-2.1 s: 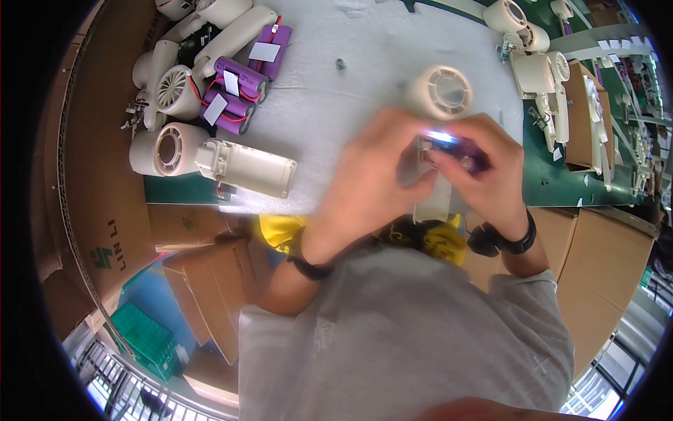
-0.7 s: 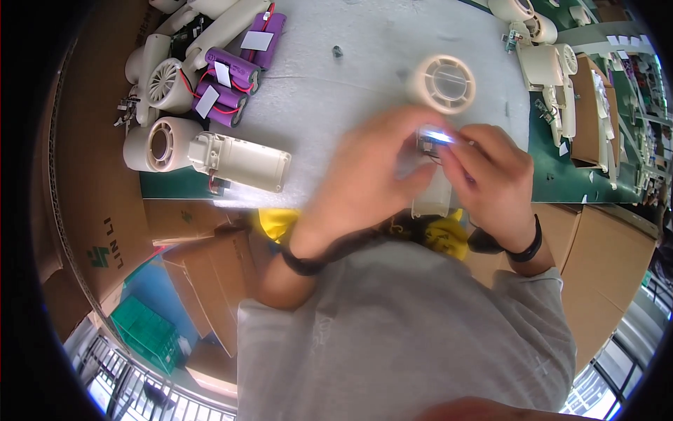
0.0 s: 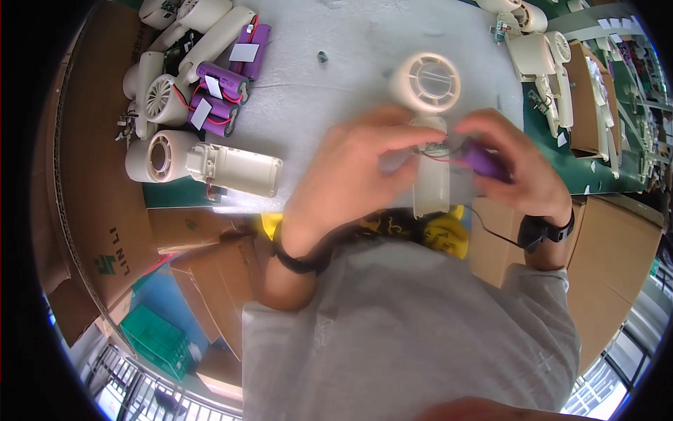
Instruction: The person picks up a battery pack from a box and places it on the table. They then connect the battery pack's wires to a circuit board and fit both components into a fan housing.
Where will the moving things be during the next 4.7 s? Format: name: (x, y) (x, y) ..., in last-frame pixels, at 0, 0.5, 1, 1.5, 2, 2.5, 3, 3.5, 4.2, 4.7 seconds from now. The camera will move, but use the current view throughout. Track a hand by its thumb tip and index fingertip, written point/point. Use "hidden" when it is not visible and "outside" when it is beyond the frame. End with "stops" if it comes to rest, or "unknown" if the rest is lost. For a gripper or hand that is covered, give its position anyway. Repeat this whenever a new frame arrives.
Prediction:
white handheld fan housing: (429, 126) (427, 123) (425, 127) (417, 129) (411, 128) (411, 120) (409, 116) (411, 116) stops
purple battery pack: (486, 163) (467, 149) (462, 147) (459, 147) (460, 146) (460, 146) (463, 190) (457, 190) (421, 181) (422, 174)
small circuit board with LED: (434, 148) (432, 143) (425, 147) (414, 146) (409, 146) (415, 140) (417, 132) hidden hidden hidden
left hand: (411, 150)/(438, 131) (410, 156)/(430, 131) (404, 158)/(424, 134) (391, 156)/(413, 132) (385, 158)/(406, 133) (391, 150)/(413, 125) (398, 148)/(417, 116) (406, 149)/(422, 119) (401, 147)/(422, 119) (393, 147)/(424, 119)
right hand: (464, 168)/(463, 137) (484, 155)/(490, 140) (468, 171)/(472, 157) (463, 171)/(468, 159) (535, 129)/(535, 114) (482, 151)/(478, 111) (470, 222)/(430, 145) (463, 223)/(440, 154) (428, 216)/(425, 159) (432, 209)/(439, 183)

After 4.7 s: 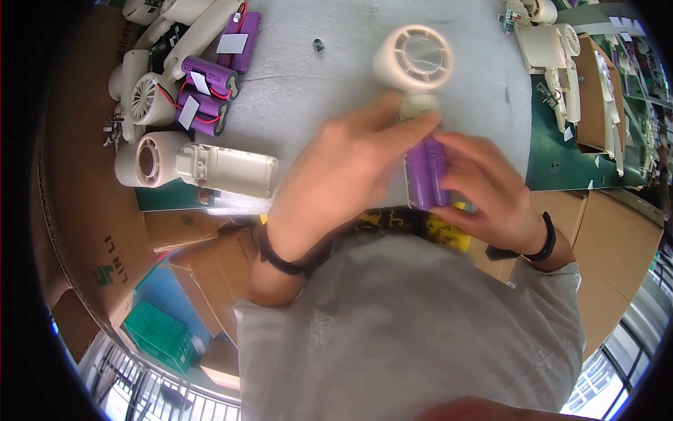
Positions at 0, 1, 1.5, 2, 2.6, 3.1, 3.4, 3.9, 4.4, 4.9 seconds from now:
white handheld fan housing: (420, 107) (418, 102) (422, 94) hidden hidden hidden hidden hidden hidden hidden
purple battery pack: (427, 174) (425, 168) (428, 157) outside outside outside outside hidden hidden hidden
white handheld fan housing: (548, 67) (548, 67) (548, 67) (548, 67) (548, 67) (548, 67) (552, 70) (422, 85) stops
purple battery pack: (238, 41) (238, 41) (238, 41) (238, 41) (619, 70) (596, 133) (585, 125) (555, 111) (507, 95) (464, 128)
left hand: (396, 143)/(429, 113) (419, 169)/(433, 108) (423, 156)/(426, 109) (415, 154)/(403, 147) (399, 150)/(389, 146) (393, 148)/(384, 144) (398, 145)/(389, 140) (401, 131)/(394, 88) (401, 120)/(394, 97) (405, 127)/(397, 108)
right hand: (436, 206)/(444, 181) (433, 194)/(424, 138) (440, 171)/(434, 115) (279, 29)/(255, 8) unknown

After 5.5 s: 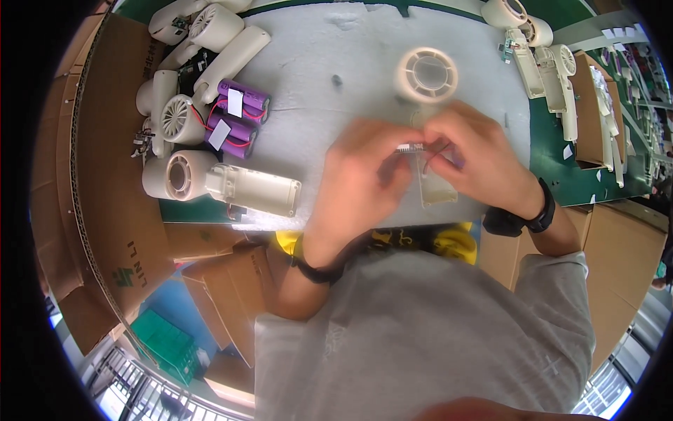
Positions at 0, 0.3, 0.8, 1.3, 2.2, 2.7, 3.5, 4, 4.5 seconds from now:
white handheld fan housing: (431, 119) (430, 120) (432, 127) (429, 134) stops
purple battery pack: (450, 154) (451, 161) (454, 162) (478, 154) (467, 155) (473, 166) (473, 171) (468, 164) (463, 164)
small circuit board with LED: (406, 147) (402, 139) (412, 154) (405, 162) (417, 158) (409, 157) (413, 151) (427, 148) (433, 151)
left hand: (404, 157)/(416, 133) (397, 164)/(415, 147) (413, 163)/(422, 150) (404, 175)/(413, 159) (417, 173)/(423, 156) (410, 175)/(420, 141) (405, 169)/(418, 132) (400, 164)/(414, 130) (403, 166)/(416, 143)
right hand: (428, 152)/(434, 142) (425, 156)/(429, 142) (425, 160)/(426, 137) (441, 159)/(446, 142) (433, 171)/(433, 160) (432, 170)/(431, 158) (434, 173)/(432, 162) (426, 163)/(428, 130) (429, 164)/(428, 134)

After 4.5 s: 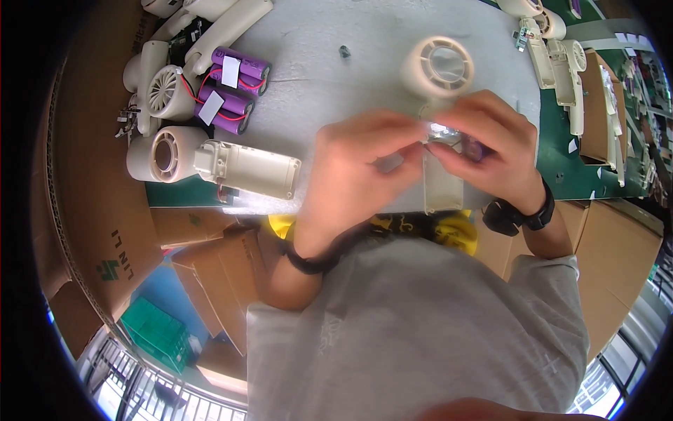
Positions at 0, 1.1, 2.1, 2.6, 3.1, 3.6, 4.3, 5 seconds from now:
white handheld fan housing: (442, 114) (445, 116) (443, 114) (442, 114) (443, 115) (436, 117) (415, 117) (406, 115)
purple battery pack: (473, 148) (489, 140) (485, 145) (487, 128) (501, 151) (481, 145) (466, 142) (470, 142)
small circuit board with LED: (443, 133) (452, 123) (443, 124) (445, 135) (445, 134) (442, 137) (420, 134) (414, 131)
left hand: (410, 147)/(426, 123) (421, 147)/(438, 114) (425, 148)/(445, 102) (420, 129)/(449, 112) (428, 146)/(454, 117) (421, 146)/(444, 119) (400, 147)/(420, 117) (392, 144)/(410, 115)
right hand: (436, 146)/(438, 115) (451, 134)/(457, 116) (448, 132)/(449, 117) (452, 129)/(457, 108) (485, 164)/(478, 129) (494, 159)/(499, 145) (475, 162)/(481, 155) (499, 145)/(506, 137)

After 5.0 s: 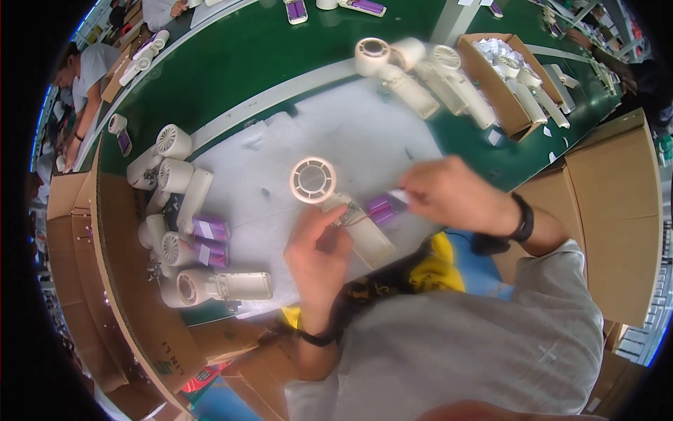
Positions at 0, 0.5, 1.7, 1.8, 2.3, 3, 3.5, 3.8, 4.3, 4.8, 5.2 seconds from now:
white handheld fan housing: (339, 207) (338, 206) (341, 205) (340, 205) (340, 205) (334, 206) (317, 201) (317, 199) (315, 213) (264, 46) (264, 46)
purple battery pack: (386, 206) (386, 206) (400, 230) (398, 234) (370, 244) (359, 242) (341, 234) (341, 233) (339, 251) (270, 57) (270, 57)
white handheld fan housing: (393, 77) (393, 77) (393, 77) (393, 77) (393, 77) (393, 77) (393, 77) (393, 77) (393, 77) (393, 77) (380, 77)
small circuit board with LED: (350, 216) (350, 215) (360, 205) (360, 203) hidden hidden hidden hidden hidden hidden hidden
small circuit board with LED: hidden hidden hidden hidden hidden hidden hidden hidden (378, 100) (384, 95) (388, 91)
left hand: (340, 232)/(340, 207) (339, 231)/(339, 206) (357, 222)/(352, 196) (357, 222)/(352, 196) (354, 222)/(354, 195) (348, 226)/(358, 194) (368, 239)/(360, 198) (371, 240)/(360, 194) (378, 238)/(369, 196) (353, 225)/(341, 194) (365, 215)/(350, 187)
right hand: (421, 190)/(423, 180) (442, 134)/(437, 109) (424, 258)/(372, 211) (425, 256)/(374, 213) (400, 261)/(367, 222) (402, 262)/(376, 231) (401, 265)/(383, 230) (391, 258)/(366, 212) (405, 261)/(375, 225) (376, 74)/(359, 38) (373, 70)/(352, 42)

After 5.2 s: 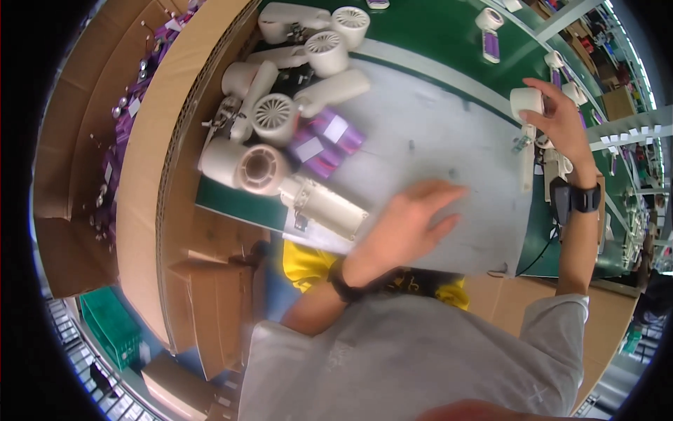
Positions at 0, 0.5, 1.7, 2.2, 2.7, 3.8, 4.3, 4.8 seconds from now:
white handheld fan housing: (527, 132) (455, 186) (474, 180) (469, 185) (470, 188) (463, 190) (464, 195) (464, 195)
purple battery pack: (339, 131) (339, 131) (500, 200) (490, 207) (489, 205) (487, 217) (503, 198) (498, 209)
small circuit board with LED: (519, 143) hidden (456, 198) (455, 198) (451, 197) (440, 205) (460, 206) (455, 205)
left hand: (454, 217)/(463, 189) (455, 211)/(461, 184) (450, 210)/(453, 190) (442, 213)/(452, 191) (437, 213)/(459, 209) (431, 220)/(449, 204) (448, 239)/(452, 225) (455, 221)/(450, 212)
right hand: (521, 121)/(520, 88) (393, 141)/(391, 99) (469, 194)/(475, 185) (457, 206)/(465, 196) (457, 216)/(463, 206) (459, 228)/(456, 212) (467, 206)/(470, 181) (461, 221)/(466, 204)

